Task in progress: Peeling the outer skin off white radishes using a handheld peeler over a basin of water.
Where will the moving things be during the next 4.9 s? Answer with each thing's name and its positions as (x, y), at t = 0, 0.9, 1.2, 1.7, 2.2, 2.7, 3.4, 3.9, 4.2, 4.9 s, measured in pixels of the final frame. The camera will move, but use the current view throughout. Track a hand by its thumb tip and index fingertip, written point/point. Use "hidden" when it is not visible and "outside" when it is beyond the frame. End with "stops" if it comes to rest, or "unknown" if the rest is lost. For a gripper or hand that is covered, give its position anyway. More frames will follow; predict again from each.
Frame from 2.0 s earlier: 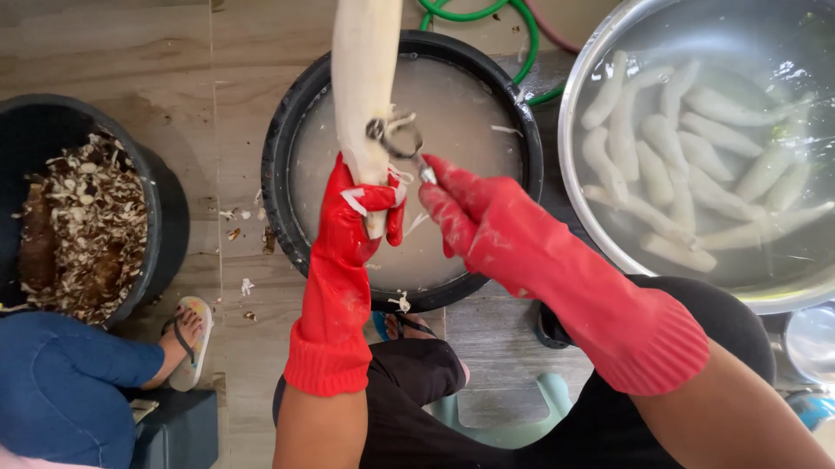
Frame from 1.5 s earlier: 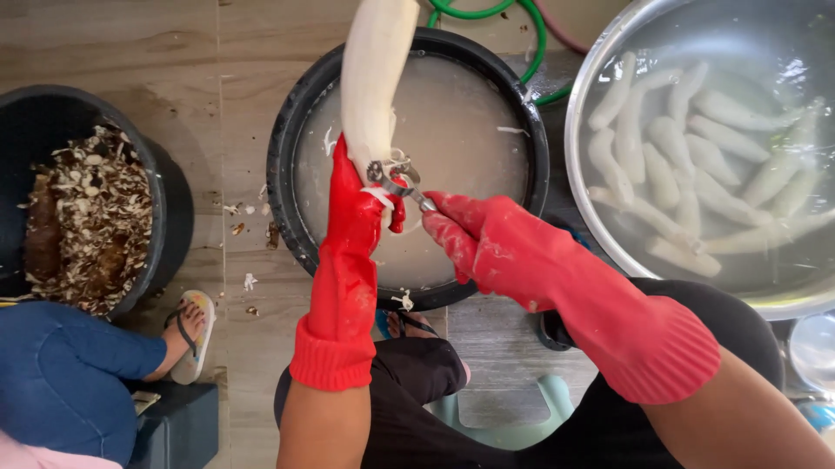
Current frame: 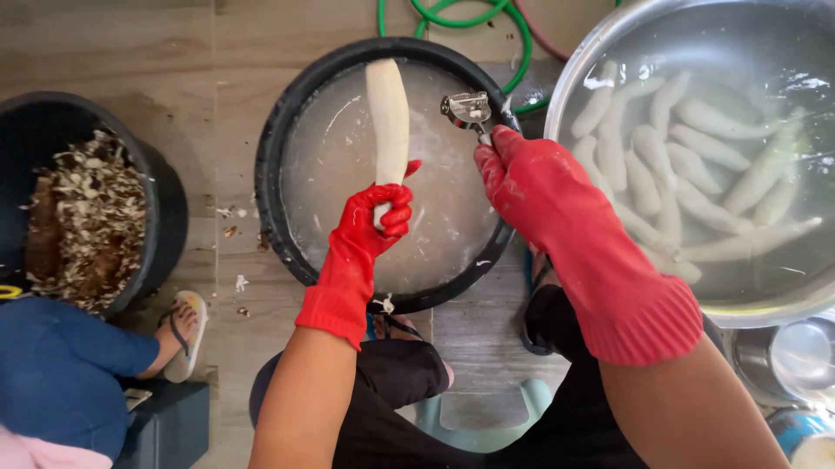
peeled white root vegetable: (390, 137) (371, 127) (334, 118) (325, 111) (331, 111) (380, 125) (371, 134) (337, 117) (307, 116) (320, 102)
metal Y-shaped peeler: (472, 116) (394, 100) (388, 146) (378, 181) (377, 187) (409, 70) (390, 77) (390, 98) (366, 188) (373, 139)
left hand: (399, 194)/(418, 169) (394, 211)/(381, 165) (369, 197)/(356, 163) (368, 196)/(339, 148) (372, 194)/(339, 143) (395, 218)/(389, 161) (387, 226)/(390, 177) (371, 215)/(367, 165) (359, 195)/(345, 145) (378, 190)/(338, 133)
right hand: (467, 162)/(476, 145) (414, 154)/(415, 124) (425, 175)/(412, 160) (419, 194)/(406, 182) (416, 204)/(399, 195) (429, 131)/(433, 86) (416, 138)/(417, 94) (412, 163)/(412, 133) (403, 196)/(394, 183) (392, 195)/(397, 168)

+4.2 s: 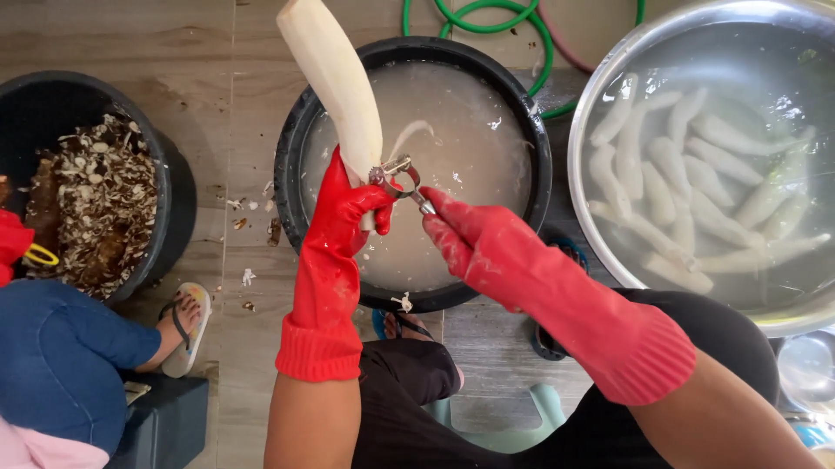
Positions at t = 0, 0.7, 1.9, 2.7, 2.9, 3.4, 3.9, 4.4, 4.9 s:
peeled white root vegetable: (352, 107) (366, 93) (398, 104) (377, 98) (375, 102) (369, 97) (373, 96) (355, 105) (376, 108)
metal Y-shaped peeler: (404, 182) (423, 131) (456, 95) (418, 163) (423, 137) (425, 126) (419, 144) (406, 184) (423, 138)
left hand: (399, 188)/(385, 138) (419, 185)/(378, 126) (425, 190)/(392, 146) (421, 183)/(389, 135) (411, 192)/(398, 160) (416, 182)/(376, 134) (427, 181)/(380, 128) (408, 202)/(384, 136) (414, 203)/(394, 150)
right hand: (443, 191)/(431, 178) (441, 189)/(442, 163) (466, 153)/(470, 123) (435, 205)/(437, 180) (440, 189)/(440, 165) (437, 183)/(438, 161) (434, 197)/(437, 176) (439, 201)/(437, 183) (445, 187)/(445, 170)

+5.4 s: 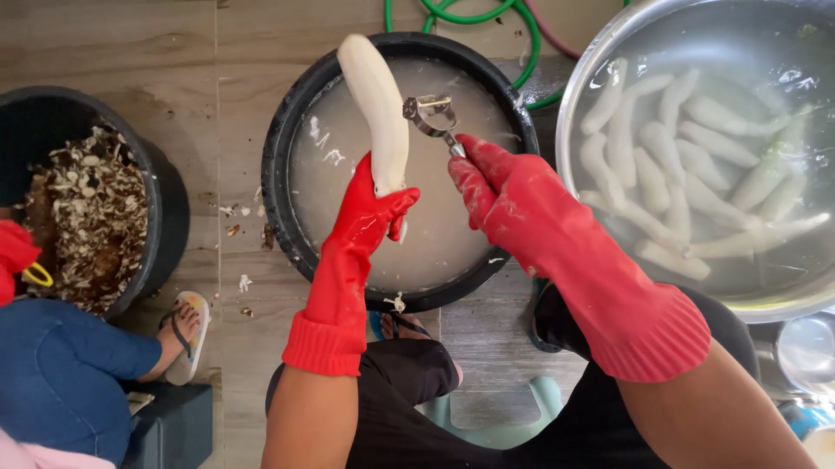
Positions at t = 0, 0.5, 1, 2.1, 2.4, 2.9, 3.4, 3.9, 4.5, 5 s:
peeled white root vegetable: (385, 122) (403, 213) (408, 97) (346, 176) (357, 182) (357, 180) (323, 169) (327, 172) (326, 170) (322, 178)
metal Y-shaped peeler: (437, 122) (456, 141) (498, 76) (412, 153) (408, 165) (430, 148) (416, 178) (393, 218) (400, 196) (393, 232)
left hand: (419, 199)/(392, 154) (415, 238)/(407, 248) (442, 199)/(425, 148) (375, 190)/(366, 160) (380, 197)/(369, 165) (376, 196)/(376, 168) (357, 193)/(355, 170) (354, 194)/(339, 149) (356, 191)/(339, 152) (360, 193)/(355, 165)
right hand: (453, 173)/(456, 152) (482, 108)/(474, 120) (511, 118)/(502, 117) (446, 180)/(444, 161) (440, 177)/(428, 179) (455, 189)/(459, 161) (453, 192)/(448, 198) (434, 215)/(425, 212) (436, 203)/(431, 199) (429, 227)/(429, 224)

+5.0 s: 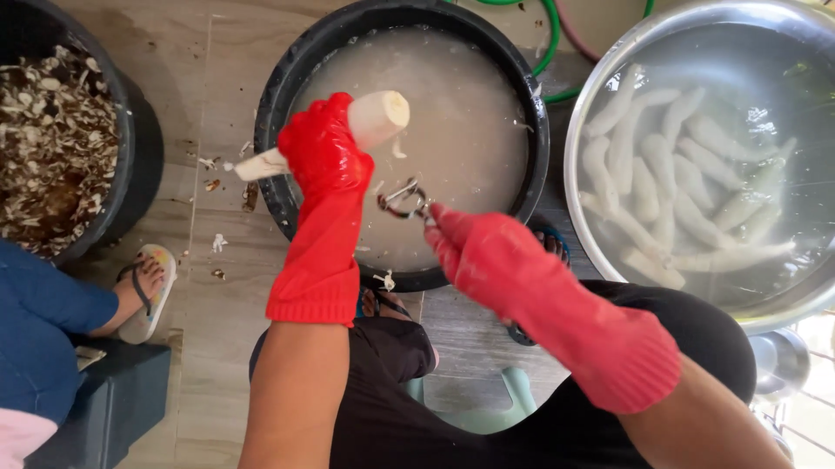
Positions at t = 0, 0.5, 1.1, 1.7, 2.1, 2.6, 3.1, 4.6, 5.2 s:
peeled white root vegetable: (331, 138) (350, 150) (387, 150) (389, 126) (409, 126) (401, 122) (399, 136) (452, 138) (409, 119)
metal Y-shaped peeler: (408, 203) (433, 154) (454, 109) (417, 161) (458, 91) (452, 109) (461, 102) (552, 78) (450, 128)
left hand: (368, 160)/(368, 130) (372, 168)/(366, 134) (406, 165)/(391, 120) (414, 157)/(368, 116) (426, 151)/(385, 113) (428, 148)/(386, 115) (434, 138)/(385, 99) (462, 154)/(462, 125) (439, 175)/(407, 104)
right hand: (449, 202)/(445, 200) (463, 155)/(460, 175) (462, 146)/(467, 157) (451, 165)/(454, 156) (456, 147)/(472, 115) (464, 148)/(470, 128) (489, 131)/(492, 97) (566, 127)/(569, 93) (479, 176)/(475, 151)

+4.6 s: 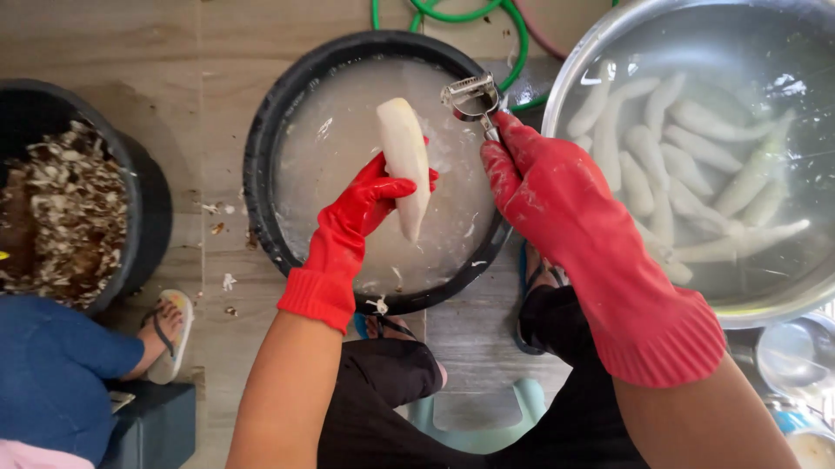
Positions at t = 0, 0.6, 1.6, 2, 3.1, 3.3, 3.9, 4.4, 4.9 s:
peeled white root vegetable: (408, 164) (360, 154) (356, 166) (362, 173) (340, 186) (277, 166) (261, 162) (245, 177) (258, 176)
metal Y-shaped peeler: (476, 103) (386, 163) (382, 138) (382, 127) (374, 139) (374, 173) (359, 212) (368, 235) (371, 226)
left hand: (417, 179)/(420, 150) (396, 204)/(359, 140) (378, 228)/(350, 150) (377, 244)/(375, 156) (346, 208)/(351, 144) (285, 181)/(288, 130) (206, 142)/(251, 129) (196, 143)/(232, 141) (210, 144)/(238, 141)
right hand: (493, 150)/(501, 113) (416, 207)/(417, 180) (405, 188)/(407, 167) (408, 185)/(408, 158) (429, 187)/(408, 152) (424, 175)/(401, 168) (389, 231)/(386, 211) (389, 213)/(398, 238) (406, 235)/(398, 215)

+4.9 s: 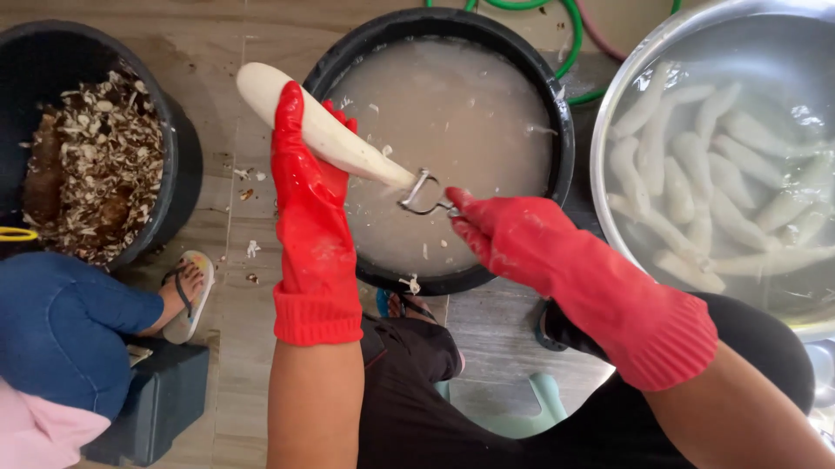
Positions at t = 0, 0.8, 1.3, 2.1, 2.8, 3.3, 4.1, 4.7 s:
peeled white root vegetable: (324, 133) (322, 129) (309, 128) (320, 126) (313, 125) (303, 122) (346, 116) (385, 111)
metal Y-shaped peeler: (427, 197) (447, 161) (445, 203) (437, 153) (445, 157) (448, 206) (483, 202) (480, 135)
left hand: (291, 90)/(302, 96) (298, 91)/(307, 89) (279, 91)/(298, 88) (296, 100)/(317, 87) (295, 95)/(294, 83) (296, 100)/(278, 69) (407, 212)/(394, 215) (387, 78)/(363, 39)
right hand: (464, 209)/(454, 188) (488, 176)/(469, 170) (500, 222)/(476, 206) (486, 164)/(467, 163) (485, 179)/(468, 166) (475, 193)/(476, 207) (524, 232)/(534, 224) (511, 180)/(510, 158)

